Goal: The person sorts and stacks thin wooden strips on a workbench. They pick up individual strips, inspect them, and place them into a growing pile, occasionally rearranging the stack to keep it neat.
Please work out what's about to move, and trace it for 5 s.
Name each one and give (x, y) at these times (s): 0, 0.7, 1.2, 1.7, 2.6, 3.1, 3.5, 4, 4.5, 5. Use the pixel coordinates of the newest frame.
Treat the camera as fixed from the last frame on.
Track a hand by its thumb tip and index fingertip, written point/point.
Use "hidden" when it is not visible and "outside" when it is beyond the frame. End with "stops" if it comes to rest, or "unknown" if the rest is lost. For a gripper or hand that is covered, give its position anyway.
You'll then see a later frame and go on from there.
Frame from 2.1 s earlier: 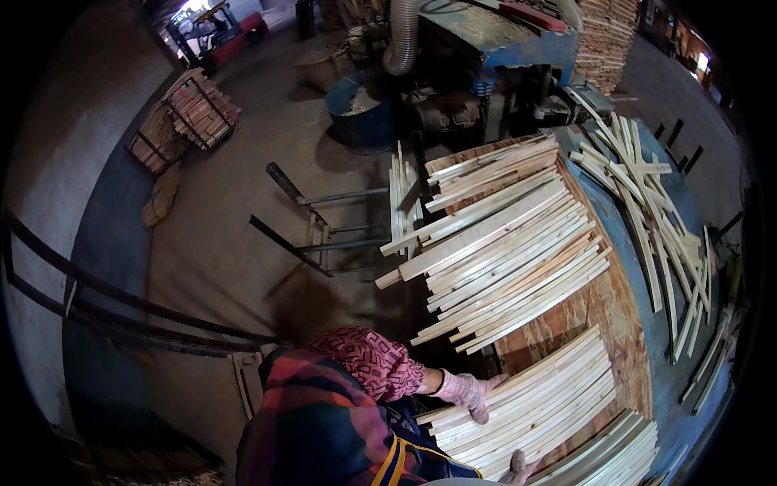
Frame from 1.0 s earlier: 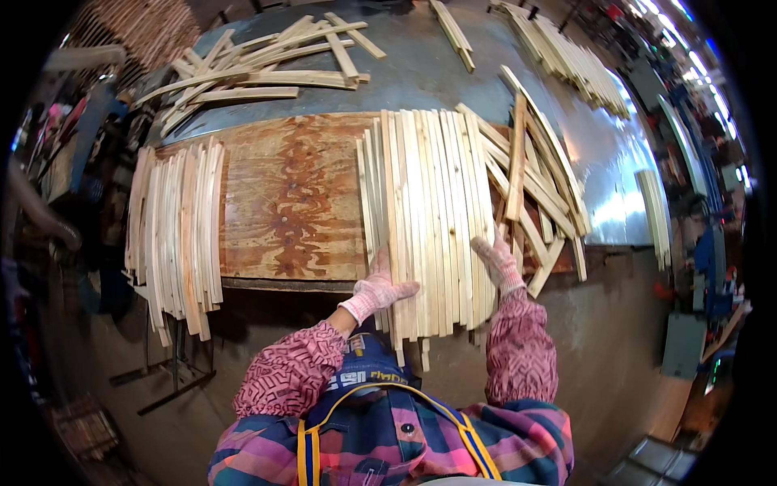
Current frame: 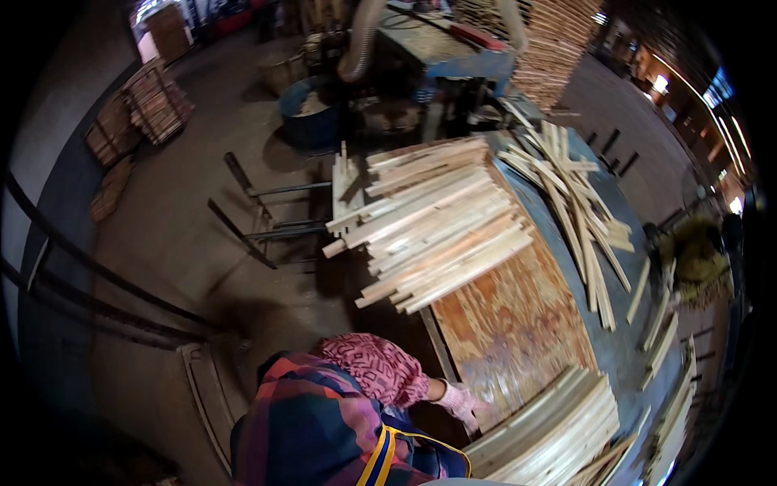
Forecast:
tan-streaked wooden strip: (580, 249) (580, 249) (577, 235) (557, 258) (518, 269) stops
pale wooden strip: hidden hidden (552, 216) (563, 229) (526, 269) (509, 277) (517, 277) stops
whitish wooden strip: hidden hidden (595, 256) (595, 256) (579, 223) (543, 284) (506, 279) (520, 279) stops
yellowish wooden strip: hidden hidden (614, 253) (614, 253) (614, 253) (614, 253) (614, 253) (572, 269) (547, 287) (525, 299)
long pale wooden strip: hidden hidden hidden hidden hidden (597, 263) (597, 263) (597, 263) (625, 297) (645, 395)
left hand: (471, 432)/(489, 404) (470, 345)/(470, 330) (492, 335)/(487, 322) (538, 287)/(533, 279) (499, 316)/(498, 293) (471, 319)/(466, 296) (479, 320)/(479, 289) (556, 294)/(551, 304) (534, 306)/(530, 317) (514, 323)/(511, 313)
right hand: (543, 418)/(550, 412) (523, 309)/(535, 301) (577, 302)/(585, 297) (573, 279)/(581, 271) (574, 274)/(586, 267) (518, 322)/(519, 324) (585, 296)/(584, 292) (575, 288)/(573, 284) (629, 344)/(635, 343) (633, 366)/(644, 366)

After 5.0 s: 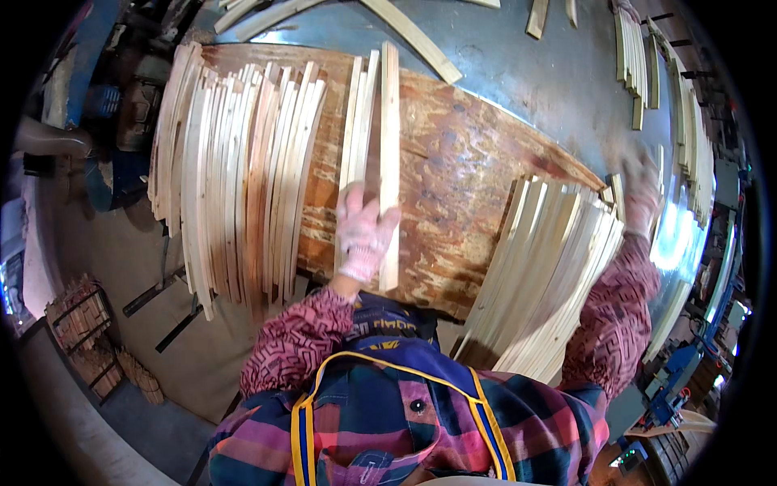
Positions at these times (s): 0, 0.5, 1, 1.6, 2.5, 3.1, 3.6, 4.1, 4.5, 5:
yellowish wooden strip: (388, 166) (376, 157) stops
pale wooden slat: (413, 36) (392, 2) (493, 78) (398, 127) (383, 162) (383, 162) (383, 162) (383, 162) (383, 162) hidden
whitish wooden slat: hidden outside outside (399, 60) (390, 158) (390, 158) (390, 158) (390, 158) (390, 158) hidden
thin whitish wooden strip: hidden outside outside outside (419, 45) (395, 163) (395, 163) (395, 163) (395, 163) hidden
reddish wooden strip: hidden hidden hidden outside outside outside (423, 6) (436, 185) (403, 217) (380, 219)
yellowish wooden slat: hidden hidden hidden hidden (423, 7) (423, 7) (438, 1) (467, 206) (477, 218) (441, 220)
left hand: (396, 214)/(385, 198) (363, 246)/(350, 214) (378, 205)/(359, 168) (390, 207)/(369, 178) (373, 231)/(343, 197) (388, 216)/(357, 179) (387, 221)/(360, 186) (446, 221)/(441, 209) (400, 229)/(411, 239) (358, 220)/(396, 226)
right hand: (625, 155)/(641, 144) (442, 60)/(447, 32) (558, 159)/(555, 128) (492, 93)/(491, 74) (491, 97)/(488, 106) (429, 107)/(435, 86) (486, 69)/(498, 42) (448, 242)/(438, 236) (485, 234)/(457, 236) (446, 237)/(425, 232)

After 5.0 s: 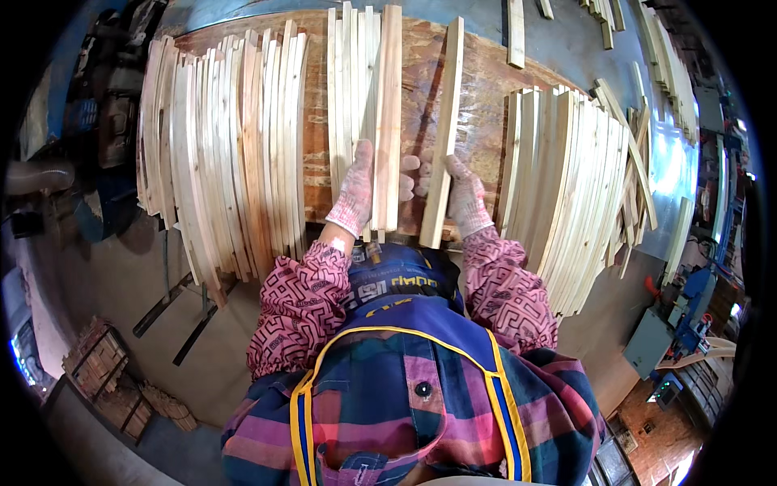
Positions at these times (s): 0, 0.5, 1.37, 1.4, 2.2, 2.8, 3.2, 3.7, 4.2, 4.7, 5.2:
reddish wooden strip: (388, 122) (352, 143) (196, 166) (196, 160) (191, 184) stops
yellowish wooden slat: (444, 134) (440, 135) (383, 122) (383, 122) (383, 122) (383, 122) (383, 122) (383, 122) (383, 122) hidden hidden
long whitish wooden slat: (515, 32) (515, 32) (515, 32) (515, 32) (442, 65) (390, 108) stops
tan wooden strip: hidden hidden hidden hidden hidden outside outside (282, 20) (285, 52) (356, 71) (669, 139)
beige wooden strip: hidden hidden hidden hidden hidden hidden outside outside outside (401, 37) (401, 34)
left hand: (364, 142)/(401, 150) (359, 205)/(358, 186) (225, 236)/(197, 217) (224, 235)/(194, 216) (304, 159)/(287, 131) (279, 166)/(248, 154) (315, 119)/(294, 106) (312, 51)/(315, 50) (315, 100)/(312, 90) (388, 177)/(377, 140) (436, 98)/(414, 88)
right hand: (453, 154)/(430, 155) (444, 165)/(431, 168) (415, 155)/(420, 143) (423, 149)/(428, 138) (432, 140)/(444, 110) outside outside outside (457, 12)/(454, 18) (478, 135)/(493, 118) (636, 205)/(660, 199)

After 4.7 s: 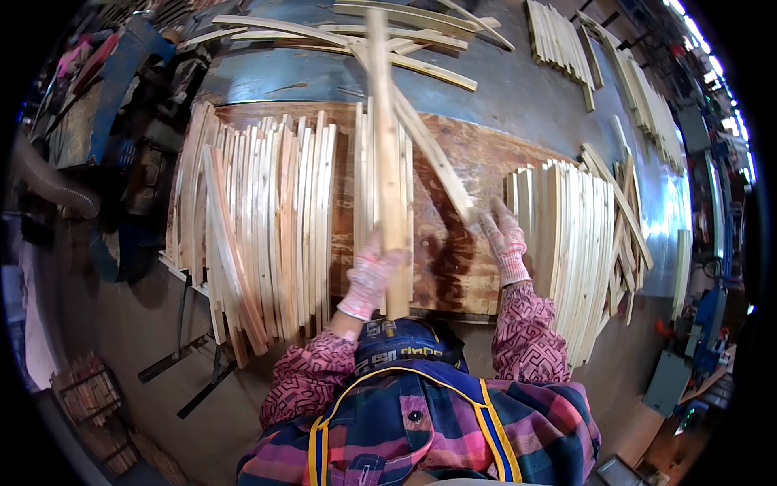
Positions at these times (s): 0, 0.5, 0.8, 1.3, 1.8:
tan wooden strip: (386, 164) (651, 182) (621, 140) hidden hidden
beige wooden strip: (420, 134) (419, 130) (415, 130) (417, 128) (395, 125)
yellow-edged wooden strip: (401, 62) (401, 62) (401, 62) (386, 46) (437, 123)
left hand: (410, 255)/(400, 224) (447, 186)/(429, 177) (439, 174)/(436, 164) (437, 163)/(441, 160) (416, 212)/(413, 194)
right hand: (484, 217)/(496, 200) (629, 253)/(651, 241) (558, 120)/(569, 101) (458, 93)/(461, 82) (475, 218)/(488, 213)

